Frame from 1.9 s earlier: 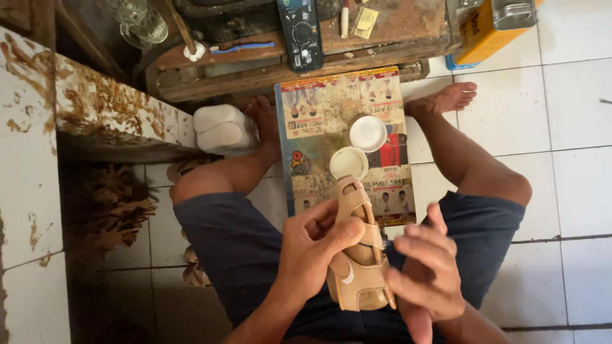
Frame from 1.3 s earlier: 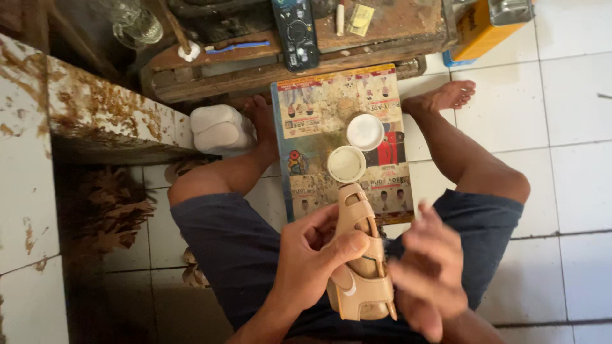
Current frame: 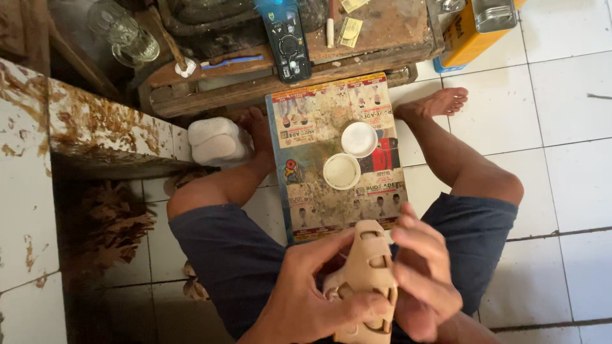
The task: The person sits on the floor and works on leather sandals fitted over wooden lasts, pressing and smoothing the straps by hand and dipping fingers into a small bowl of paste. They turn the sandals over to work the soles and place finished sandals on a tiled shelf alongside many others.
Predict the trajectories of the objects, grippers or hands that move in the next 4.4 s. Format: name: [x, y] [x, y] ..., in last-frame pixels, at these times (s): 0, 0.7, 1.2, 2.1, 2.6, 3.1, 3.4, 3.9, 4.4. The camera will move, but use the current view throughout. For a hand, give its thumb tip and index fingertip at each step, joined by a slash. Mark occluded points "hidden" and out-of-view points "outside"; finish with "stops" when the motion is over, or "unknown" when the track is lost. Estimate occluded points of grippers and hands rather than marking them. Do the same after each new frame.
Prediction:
tan leather sandal on a wooden last: [365, 284] [372, 281] [384, 279] [375, 268] [287, 228] [303, 233] [297, 239] [334, 251] [323, 226]
left hand: [378, 302]/[378, 246] [395, 316]/[373, 231] [391, 310]/[382, 238] [376, 283]/[376, 265] [248, 213]/[287, 196] [262, 204]/[313, 199] [257, 208]/[309, 201] [304, 209]/[344, 211] [293, 208]/[325, 207]
right hand: [441, 325]/[395, 257] [448, 323]/[400, 262] [457, 320]/[404, 267] [447, 325]/[396, 272] [337, 196]/[336, 163] [338, 187]/[338, 167] [355, 196]/[355, 192] [346, 291]/[350, 224] [339, 334]/[324, 267]

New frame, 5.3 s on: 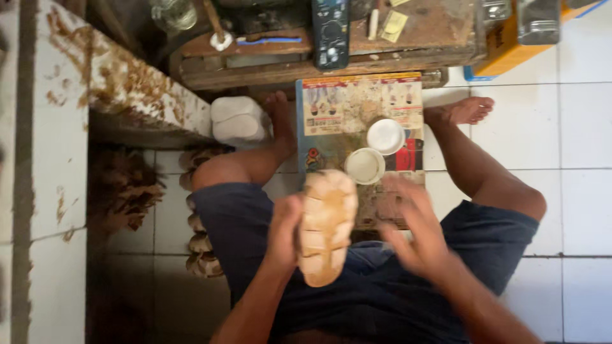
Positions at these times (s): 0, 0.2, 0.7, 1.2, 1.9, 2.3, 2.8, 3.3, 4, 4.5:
tan leather sandal on a wooden last: [326, 227] [324, 231] [348, 229] [341, 208] outside outside outside outside outside outside
left hand: [293, 201]/[318, 199] [287, 198]/[334, 194] [314, 197]/[351, 206] [313, 186]/[341, 195] outside outside outside outside outside outside
right hand: [381, 228]/[379, 203] [362, 188]/[365, 160] [418, 252]/[375, 224] [340, 324]/[326, 252] outside/[223, 300] outside outside outside outside outside

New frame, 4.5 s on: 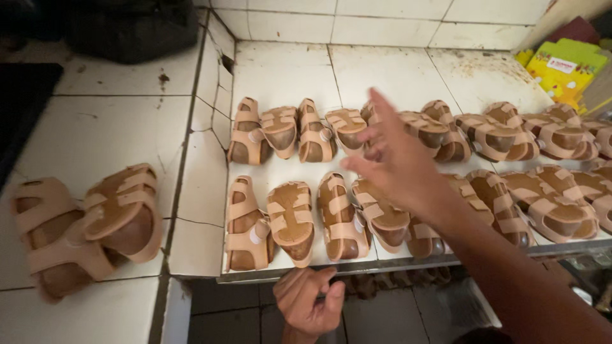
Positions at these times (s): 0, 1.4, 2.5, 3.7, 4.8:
left hand: [337, 279]/[331, 271] [327, 155]/[317, 94] [343, 74]/outside [253, 51]/outside [255, 140]/[232, 119]
right hand: [345, 161]/[375, 94] [341, 153]/[371, 94] [393, 131]/[437, 78] [466, 161]/[495, 120] [466, 169]/[500, 123]

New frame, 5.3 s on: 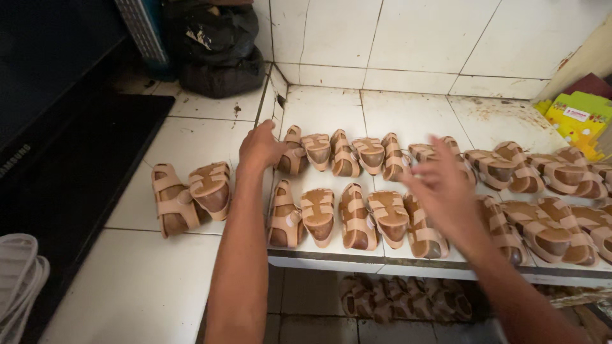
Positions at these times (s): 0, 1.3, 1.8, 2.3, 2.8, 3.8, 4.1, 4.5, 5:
left hand: [287, 145]/[273, 121] [281, 143]/[272, 121] [528, 315]/[501, 226] outside [465, 292]/[460, 299] outside outside outside outside
right hand: [405, 180]/[432, 141] [312, 156]/[348, 119] [496, 188]/[516, 161] outside outside outside outside outside outside

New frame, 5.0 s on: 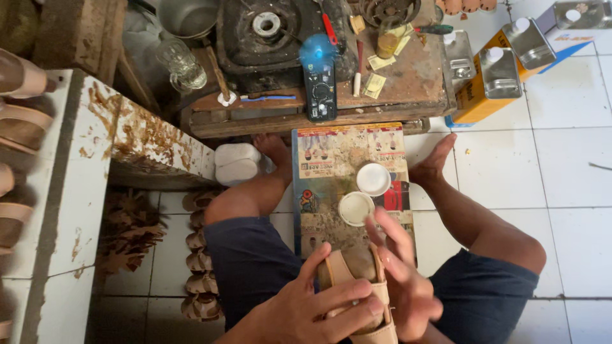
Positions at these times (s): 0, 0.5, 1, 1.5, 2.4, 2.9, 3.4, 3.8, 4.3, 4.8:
tan leather sandal on a wooden last: [358, 296] [359, 300] [360, 303] [356, 295] [363, 290] [363, 282] [367, 273] [369, 269] [372, 267] [338, 256]
left hand: [360, 316]/[372, 310] [359, 329]/[371, 343] [369, 326]/[376, 312] [371, 338]/[375, 338] [372, 314]/[379, 313] [368, 292]/[375, 287] [365, 289]/[373, 263] [368, 286]/[374, 258] [370, 284]/[375, 251] [344, 271]/[338, 235]
right hand: [439, 321]/[384, 267] [417, 326]/[389, 280] [423, 314]/[381, 260] [404, 314]/[390, 267] [434, 335]/[376, 280] [436, 340]/[385, 290] [414, 312]/[379, 266] [417, 330]/[387, 277] [425, 326]/[389, 273] [384, 261]/[375, 229]

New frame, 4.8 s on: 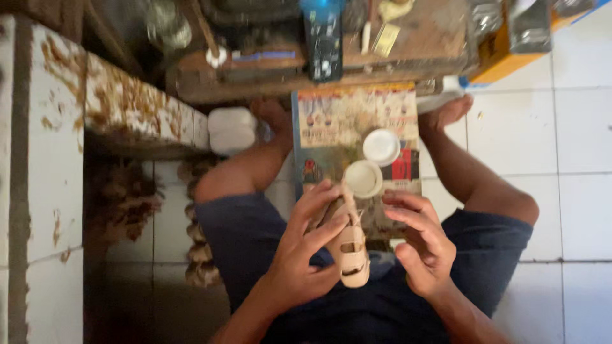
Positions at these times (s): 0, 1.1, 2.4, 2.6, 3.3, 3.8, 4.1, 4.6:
tan leather sandal on a wooden last: [348, 239] [320, 226] [390, 250] [387, 248] [394, 272] [389, 283] [392, 276] [388, 258]
left hand: [353, 253]/[349, 217] [337, 251]/[310, 208] [379, 265]/[384, 213] [389, 275]/[384, 206] [407, 295]/[405, 240] [399, 279]/[407, 249] [402, 263]/[409, 245] [392, 237]/[398, 227]
right hand: [399, 244]/[388, 207] [372, 215]/[372, 197] [439, 272]/[397, 228] [441, 286]/[403, 240] [441, 288]/[412, 237] [449, 309]/[421, 249] [468, 321]/[427, 261] [457, 331]/[414, 264]

